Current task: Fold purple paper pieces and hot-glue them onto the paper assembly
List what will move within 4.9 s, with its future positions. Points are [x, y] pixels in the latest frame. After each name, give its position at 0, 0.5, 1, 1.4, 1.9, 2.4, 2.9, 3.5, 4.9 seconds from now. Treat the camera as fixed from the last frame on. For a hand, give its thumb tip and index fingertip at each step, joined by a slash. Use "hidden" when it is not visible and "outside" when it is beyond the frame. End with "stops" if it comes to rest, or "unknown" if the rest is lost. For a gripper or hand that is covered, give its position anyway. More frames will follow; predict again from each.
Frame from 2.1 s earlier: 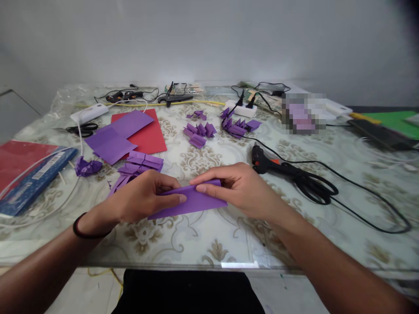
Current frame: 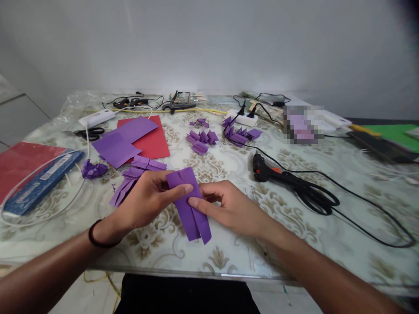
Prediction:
folded purple paper strip: [189, 205] [195, 220] [195, 229] [192, 224] [189, 211] [188, 203] [187, 197] [182, 182] [192, 212]
left hand: [193, 187]/[192, 196] [198, 201]/[182, 213] [196, 209]/[186, 217] [196, 202]/[187, 215] [195, 197]/[193, 206] [194, 196]/[194, 204] [190, 192]/[177, 206] [189, 185]/[171, 200] [187, 195]/[187, 202]
right hand: [185, 201]/[204, 214] [188, 194]/[206, 202] [188, 197]/[204, 201] [188, 193]/[200, 201] [194, 187]/[201, 197] [190, 192]/[201, 201] [186, 198]/[201, 208] [184, 198]/[208, 212] [197, 201]/[200, 206]

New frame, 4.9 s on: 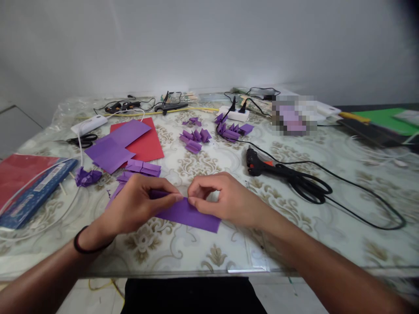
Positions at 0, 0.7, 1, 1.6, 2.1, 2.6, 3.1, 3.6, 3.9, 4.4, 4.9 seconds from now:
folded purple paper strip: [185, 213] [183, 205] [184, 209] [180, 190] [185, 202] [200, 187] [187, 205] [181, 187] [185, 201] [187, 164] [181, 186]
left hand: [180, 196]/[180, 202] [181, 193]/[182, 200] [183, 196]/[183, 201] [174, 180]/[175, 183] [181, 200]/[188, 202] [162, 177]/[160, 178] [186, 198]/[188, 204] [167, 173]/[166, 180] [176, 186]/[176, 193] [167, 164]/[171, 175] [180, 187]/[180, 206]
right hand: [190, 201]/[193, 206] [189, 196]/[189, 199] [195, 202]/[196, 205] [199, 180]/[197, 178] [191, 197]/[191, 204] [213, 184]/[215, 190] [198, 200]/[198, 205] [225, 165]/[229, 169] [193, 189]/[194, 190] [204, 166]/[198, 168] [183, 191]/[192, 187]

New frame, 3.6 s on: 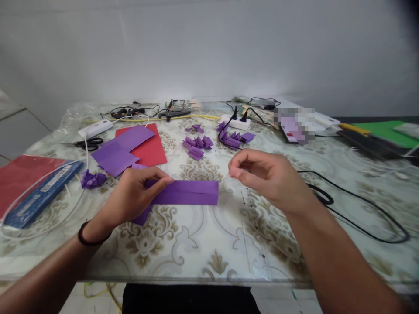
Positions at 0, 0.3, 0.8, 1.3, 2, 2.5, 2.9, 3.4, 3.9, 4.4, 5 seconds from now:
folded purple paper strip: [185, 192] [188, 206] [190, 170] [185, 191] [188, 202] [189, 206] [187, 204] [189, 216] [188, 218] [185, 212] [184, 216]
left hand: [171, 178]/[170, 185] [179, 191]/[179, 198] [172, 169]/[175, 180] [183, 192]/[183, 211] [185, 188]/[178, 184] [182, 189]/[178, 171] [181, 186]/[176, 170] [182, 189]/[180, 182] [184, 196]/[185, 195] [185, 192]/[186, 198] [190, 202]/[192, 196]
right hand: [227, 173]/[231, 176] [195, 194]/[197, 196] [207, 172]/[201, 174] [186, 197]/[195, 193] [192, 190]/[189, 180] [192, 190]/[196, 190] [191, 192]/[195, 184] [192, 187]/[195, 178] [193, 192]/[190, 187] [184, 197]/[200, 207] [185, 194]/[192, 203]

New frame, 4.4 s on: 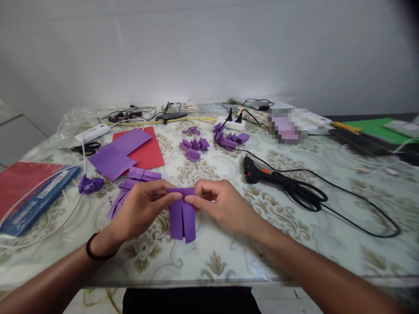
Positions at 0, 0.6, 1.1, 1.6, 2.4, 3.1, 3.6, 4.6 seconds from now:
folded purple paper strip: [183, 214] [182, 218] [177, 195] [181, 200] [183, 204] [183, 212] [178, 198] [176, 216]
left hand: [183, 194]/[183, 200] [188, 204]/[190, 198] [173, 181]/[166, 172] [180, 195]/[185, 190] [185, 205]/[181, 212] [185, 201]/[181, 215] [183, 200]/[180, 210] [180, 192]/[159, 214]
right hand: [182, 199]/[197, 208] [182, 197]/[189, 205] [190, 210]/[171, 206] [182, 217]/[173, 217] [182, 212]/[189, 205] [185, 198]/[191, 210] [182, 203]/[189, 211] [184, 202]/[198, 223]

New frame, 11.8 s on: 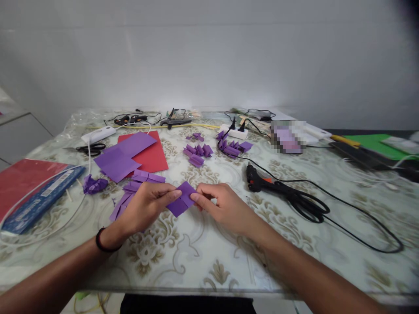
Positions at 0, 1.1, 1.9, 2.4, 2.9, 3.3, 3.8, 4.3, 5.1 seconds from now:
folded purple paper strip: [181, 199] [173, 185] [126, 206] [181, 200] [186, 193] [189, 191] [182, 192] [186, 193] [185, 216]
left hand: [183, 192]/[170, 209] [171, 181]/[166, 190] [122, 207]/[125, 198] [175, 196]/[187, 181] [184, 203]/[186, 175] [185, 200]/[185, 207] [176, 192]/[179, 185] [175, 193]/[180, 185] [182, 202]/[182, 189]
right hand: [190, 194]/[201, 211] [192, 191]/[190, 201] [187, 200]/[184, 211] [186, 214]/[182, 178] [197, 184]/[191, 180] [199, 186]/[193, 181] [200, 188]/[202, 178] [203, 184]/[201, 176] [196, 189]/[195, 174]

